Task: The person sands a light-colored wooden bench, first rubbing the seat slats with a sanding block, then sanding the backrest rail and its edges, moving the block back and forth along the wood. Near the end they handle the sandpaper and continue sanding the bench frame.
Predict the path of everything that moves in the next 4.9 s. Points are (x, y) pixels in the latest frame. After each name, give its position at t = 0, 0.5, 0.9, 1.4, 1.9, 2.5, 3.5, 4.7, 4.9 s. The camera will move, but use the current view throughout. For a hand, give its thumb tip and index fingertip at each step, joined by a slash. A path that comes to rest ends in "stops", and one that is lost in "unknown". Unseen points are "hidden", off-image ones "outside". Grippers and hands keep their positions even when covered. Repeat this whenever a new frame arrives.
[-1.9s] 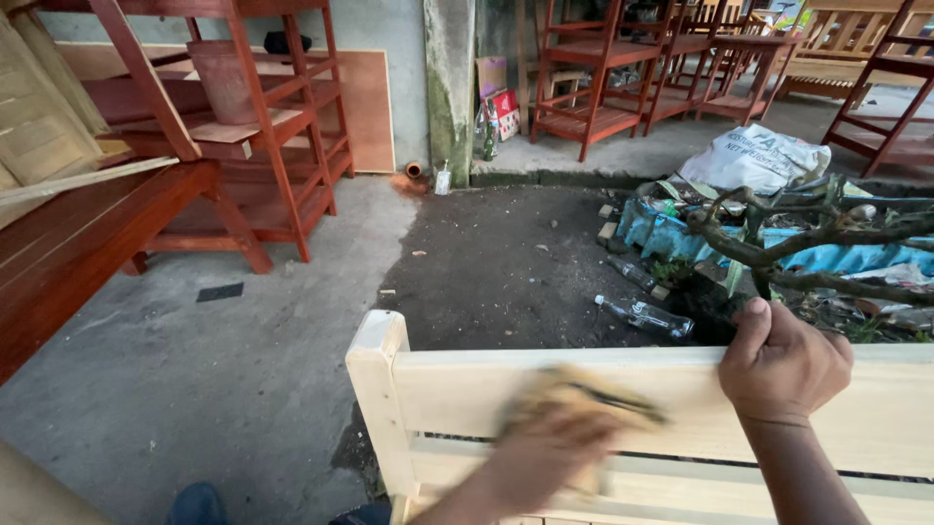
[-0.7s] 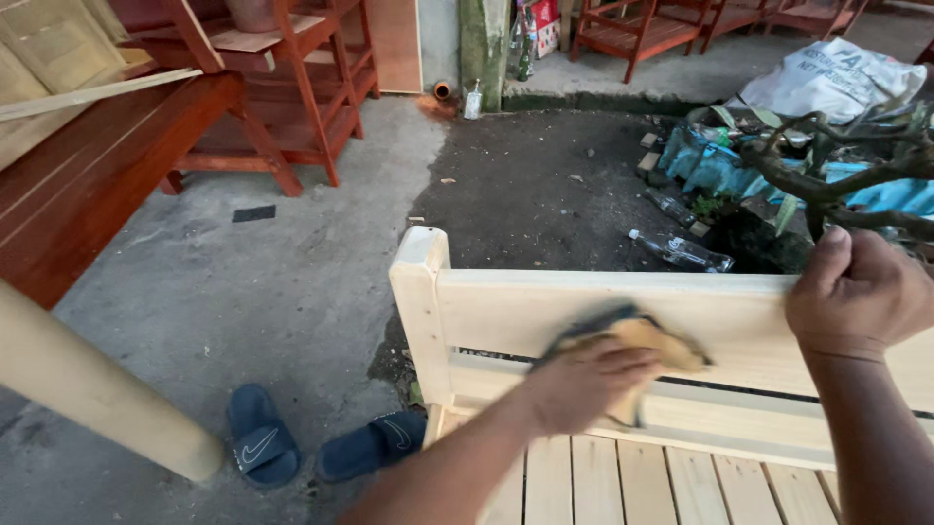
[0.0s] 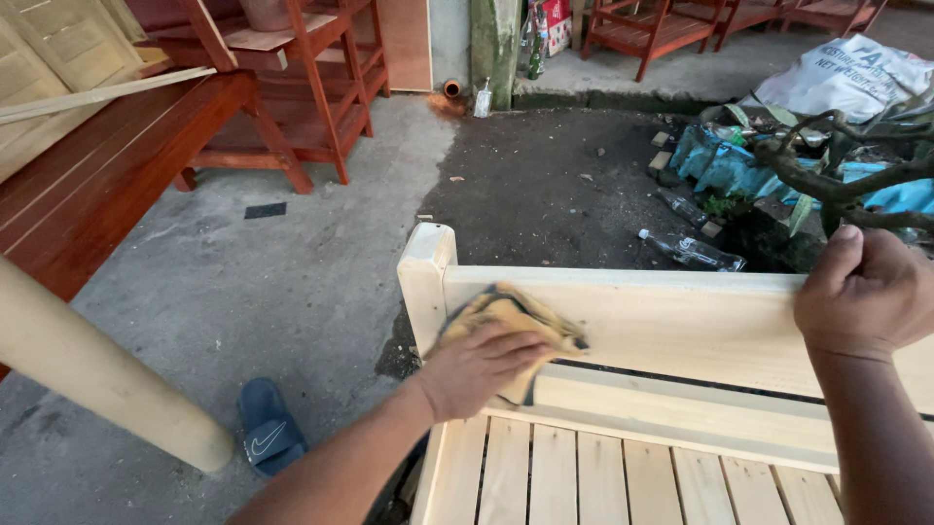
folded tan and black sandpaper: (511, 335) (512, 334) (558, 343) (554, 349) (629, 342) (616, 355) (532, 354) (601, 361) (674, 397)
left hand: (507, 376)/(556, 347) (519, 380)/(558, 344) (546, 391)/(598, 351) (536, 408)/(587, 359) (619, 384)/(662, 351) (601, 397)/(652, 359) (526, 385)/(580, 360) (585, 405)/(634, 376) (670, 440)/(700, 416)

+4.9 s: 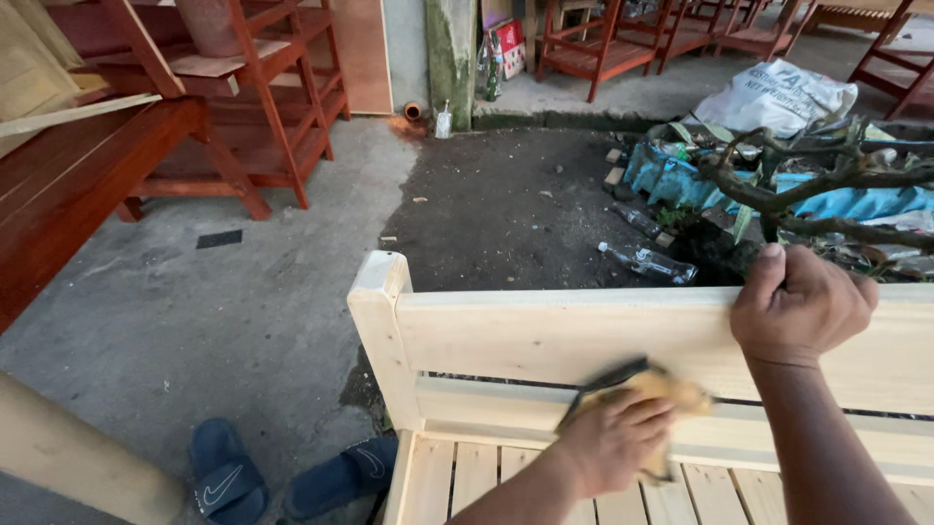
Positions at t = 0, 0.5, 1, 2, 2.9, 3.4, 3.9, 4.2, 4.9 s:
folded tan and black sandpaper: (636, 408) (571, 431) (505, 407) (491, 400) (744, 472) (573, 423) (658, 418) (594, 411) (586, 404)
left hand: (635, 451)/(662, 425) (582, 468)/(607, 428) (533, 413)/(543, 407) (506, 408)/(524, 396) (608, 406)/(613, 395) (602, 315)/(581, 288) (584, 317)/(555, 296) (567, 318)/(541, 292) (540, 318)/(512, 283)
right hand: (777, 261)/(773, 301) (783, 270)/(776, 303) (782, 270)/(774, 296) (749, 334)/(760, 310) (779, 465)/(791, 443) (550, 428)/(535, 403) (634, 417)/(637, 389) (578, 428)/(565, 384) (568, 421)/(552, 378)

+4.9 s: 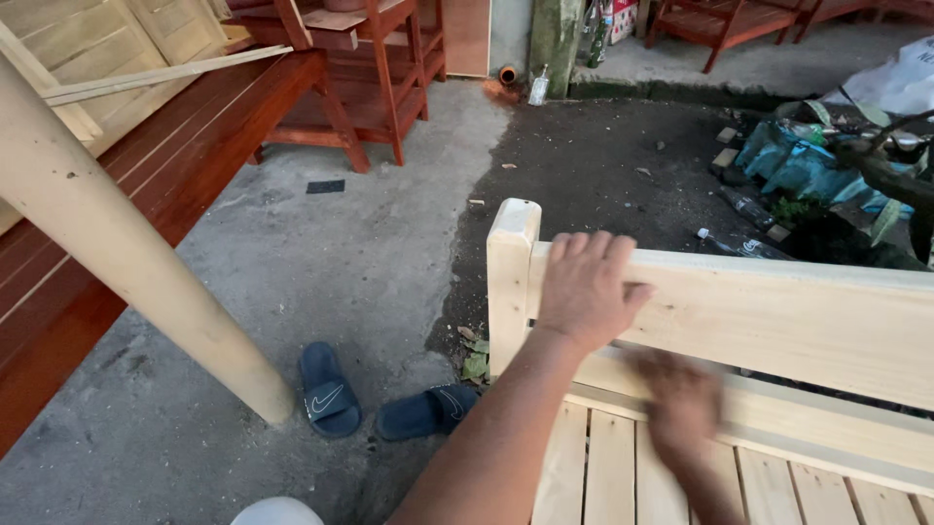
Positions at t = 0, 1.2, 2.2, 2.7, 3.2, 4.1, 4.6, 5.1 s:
folded tan and black sandpaper: (677, 386) (702, 398) (699, 444) (643, 440) (802, 487) (796, 473) (708, 450) (690, 428)
left hand: (656, 288)/(629, 249) (625, 287)/(616, 246) (620, 290)/(612, 246) (740, 322)/(750, 247) (815, 319)/(844, 256) (819, 330)/(853, 264) (812, 322)/(864, 263) (666, 314)/(695, 253)
right hand: (654, 400)/(644, 355) (674, 421)/(656, 367) (676, 444)/(682, 408) (582, 420)/(601, 398) (758, 465)/(770, 434) (869, 467)/(854, 445) (740, 444)/(723, 423) (737, 423)/(713, 399)

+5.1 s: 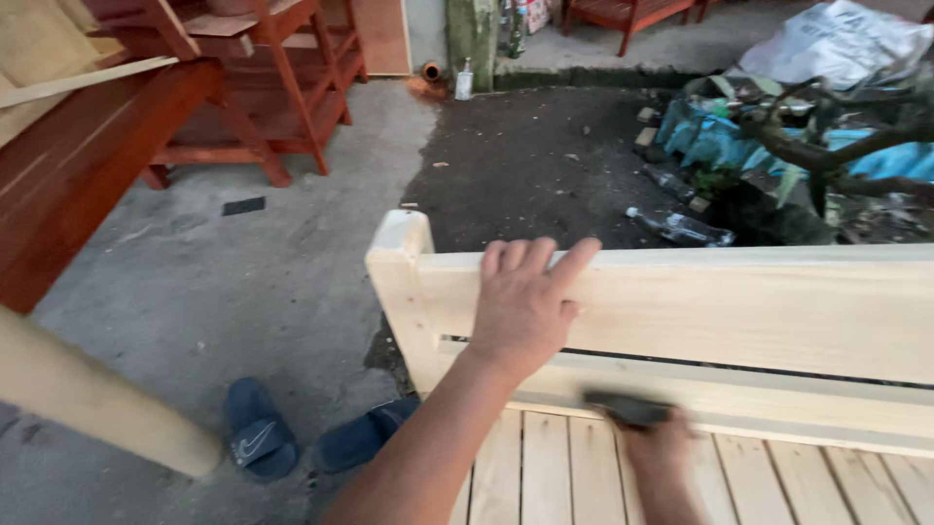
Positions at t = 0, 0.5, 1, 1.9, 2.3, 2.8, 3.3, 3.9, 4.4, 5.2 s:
folded tan and black sandpaper: (630, 408) (677, 416) (653, 412) (662, 412) (851, 433) (880, 431) (884, 426) (892, 433) (575, 378) (632, 378)
left hand: (578, 309)/(594, 244) (540, 301)/(529, 249) (545, 302)/(534, 249) (655, 315)/(654, 256) (651, 315)/(653, 264) (648, 311)/(655, 255) (658, 311)/(662, 259) (577, 303)/(554, 260) (559, 301)/(533, 260) (535, 299)/(510, 263)
right hand: (672, 398)/(649, 377) (651, 407)/(666, 385) (642, 393)/(651, 381) (719, 412)/(735, 402) (923, 420)/(896, 391) outside/(923, 386) (924, 411)/outside (814, 410)/(816, 393) (548, 393)/(535, 358) (603, 386)/(602, 350)

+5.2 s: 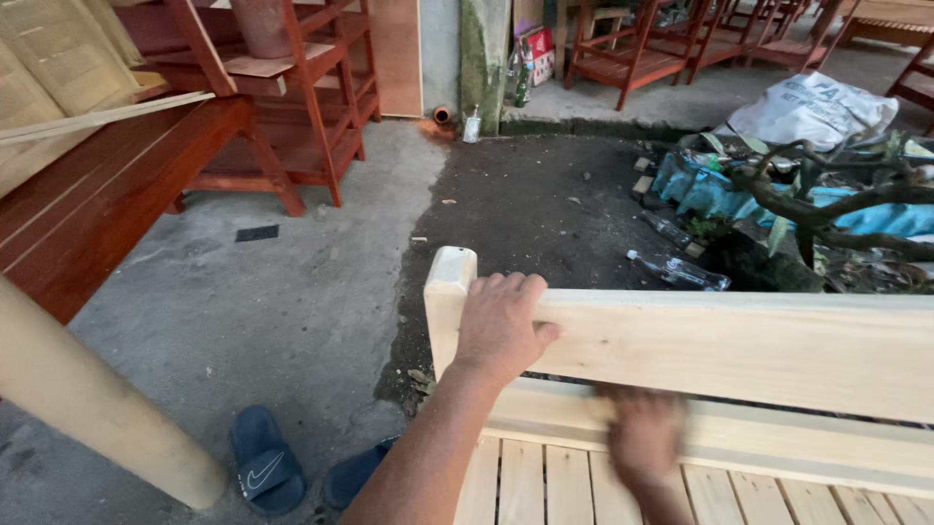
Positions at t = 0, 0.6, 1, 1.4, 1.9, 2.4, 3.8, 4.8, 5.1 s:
folded tan and black sandpaper: (642, 416) (609, 419) (914, 473) outside (908, 475) (635, 439) (816, 414) outside (771, 358)
left hand: (561, 334)/(538, 299) (549, 322)/(525, 293) (602, 318)/(563, 298) (732, 328)/(681, 312) (735, 334)/(697, 315) (655, 329)/(635, 307) (639, 330)/(621, 309) (637, 330)/(620, 313) (629, 332)/(617, 310)
right hand: (614, 424)/(613, 387) (574, 431)/(565, 387) (845, 453)/(853, 434) outside (834, 444)/(852, 424) (590, 463)/(588, 410) (796, 391)/(819, 379) (868, 357)/(923, 342) (728, 373)/(767, 337)

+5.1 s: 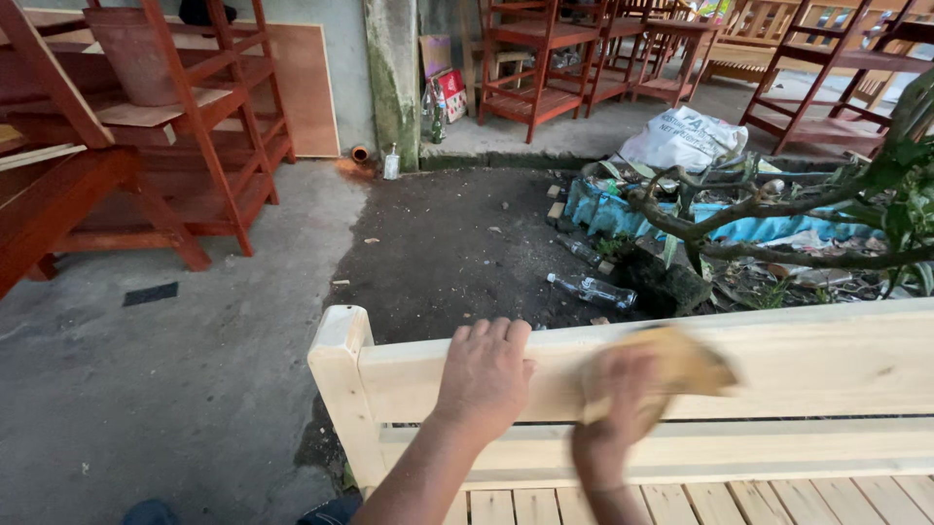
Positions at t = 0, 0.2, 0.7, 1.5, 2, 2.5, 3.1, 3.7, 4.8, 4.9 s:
folded tan and black sandpaper: (660, 373) (716, 350) (597, 344) (802, 319) (657, 331) (544, 340) (521, 338) (493, 344) (412, 320) (412, 317)
left hand: (534, 366)/(522, 345) (524, 368)/(513, 346) (512, 369)/(506, 343) (486, 384)/(458, 353) (470, 386)/(441, 353) (461, 384)/(439, 350) (465, 377)/(450, 342) (383, 312)/(397, 296) (328, 306)/(376, 301) (327, 308)/(374, 300)
right hand: (629, 391)/(653, 355) (663, 371)/(689, 335) (560, 385)/(551, 342) (702, 336)/(741, 304) (610, 381)/(593, 340) (527, 394)/(495, 343) (505, 374)/(487, 330) (456, 362)/(446, 329) (362, 340)/(349, 312) (361, 335)/(351, 311)

